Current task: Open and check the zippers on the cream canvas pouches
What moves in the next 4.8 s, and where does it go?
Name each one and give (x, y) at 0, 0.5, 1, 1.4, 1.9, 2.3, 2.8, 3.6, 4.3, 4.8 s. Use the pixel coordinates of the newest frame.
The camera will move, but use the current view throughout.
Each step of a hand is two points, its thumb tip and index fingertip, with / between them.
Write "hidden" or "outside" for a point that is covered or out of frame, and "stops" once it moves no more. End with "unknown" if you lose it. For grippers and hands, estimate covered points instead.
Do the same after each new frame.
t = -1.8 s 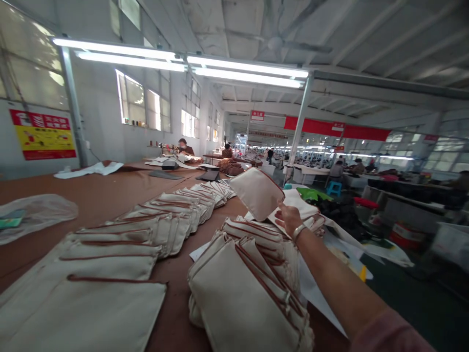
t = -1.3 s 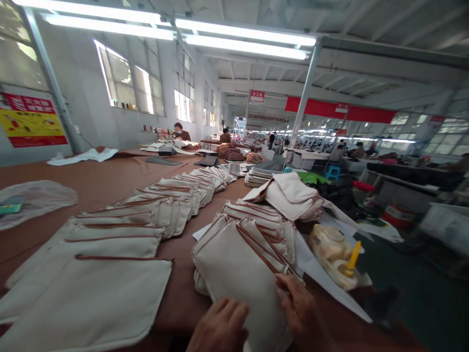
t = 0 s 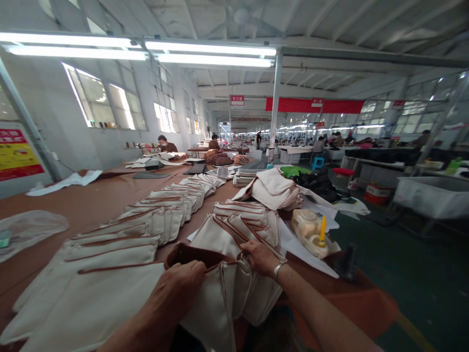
cream canvas pouch with brown trim: (205, 298) (205, 315) outside outside outside outside outside (237, 322) (242, 322) outside
left hand: (202, 273)/(201, 282) (197, 269)/(194, 275) (224, 322)/(222, 323) (223, 322)/(220, 326) (249, 349)/outside (249, 348)/outside (240, 344)/outside unknown
right hand: (244, 255)/(240, 248) (241, 260)/(239, 254) (254, 299)/(234, 270) (242, 318)/(244, 328) (252, 340)/(253, 348) (254, 333)/outside (245, 325)/(252, 346) (238, 322)/(239, 317) (240, 322)/(246, 321) (250, 335)/(252, 336)

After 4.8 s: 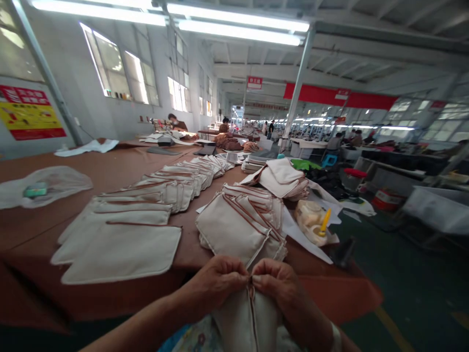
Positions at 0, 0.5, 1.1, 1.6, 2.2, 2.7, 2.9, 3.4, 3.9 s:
cream canvas pouch with brown trim: (248, 320) (251, 329) (252, 342) (255, 346) (254, 342) (252, 346) (255, 348) (245, 351) (251, 345)
left hand: (249, 283)/(244, 293) (240, 291)/(247, 297) (239, 313)/(253, 309) (242, 308)/(256, 310) (243, 300)/(244, 310) (244, 304)/(253, 316) (241, 312)/(248, 325) (260, 310)/(247, 327) (258, 313)/(247, 325)
right hand: (253, 283)/(254, 285) (256, 288)/(258, 292) (263, 303)/(262, 309) (263, 312)/(263, 316) (261, 300)/(262, 311) (260, 299)/(258, 310) (263, 306)/(258, 312) (270, 329)/(255, 320) (261, 310)/(270, 331)

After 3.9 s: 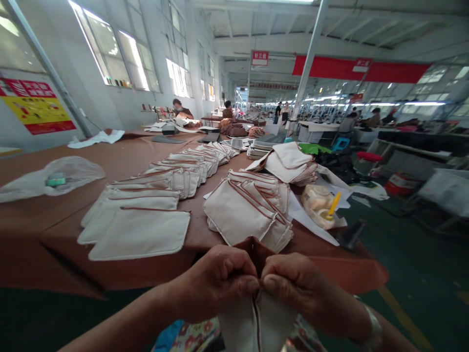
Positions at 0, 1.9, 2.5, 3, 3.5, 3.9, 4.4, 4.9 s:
cream canvas pouch with brown trim: (256, 313) (257, 239) (254, 254) (251, 268) (253, 287) (253, 293) stops
right hand: (266, 284)/(274, 302) (275, 240)/(267, 235) (258, 251)/(250, 252) (261, 249)/(263, 259) (263, 251)/(266, 262) (261, 260)/(264, 265) (262, 258)/(265, 268) (261, 261)/(260, 265)

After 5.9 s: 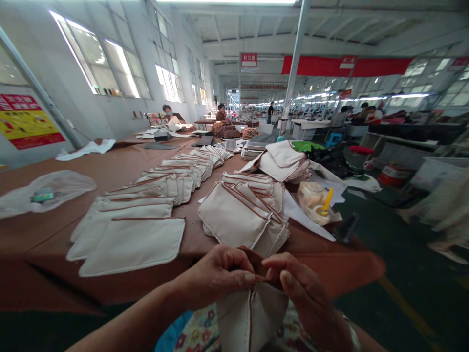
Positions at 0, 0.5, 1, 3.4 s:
cream canvas pouch with brown trim: (251, 311) (252, 310) (253, 304) (272, 153)
left hand: (261, 281)/(253, 288) (261, 282)/(253, 291) (257, 290)/(244, 278) unknown
right hand: (277, 275)/(261, 271) (267, 279)/(275, 295) (261, 262)/(270, 277) (251, 211)/(250, 205)

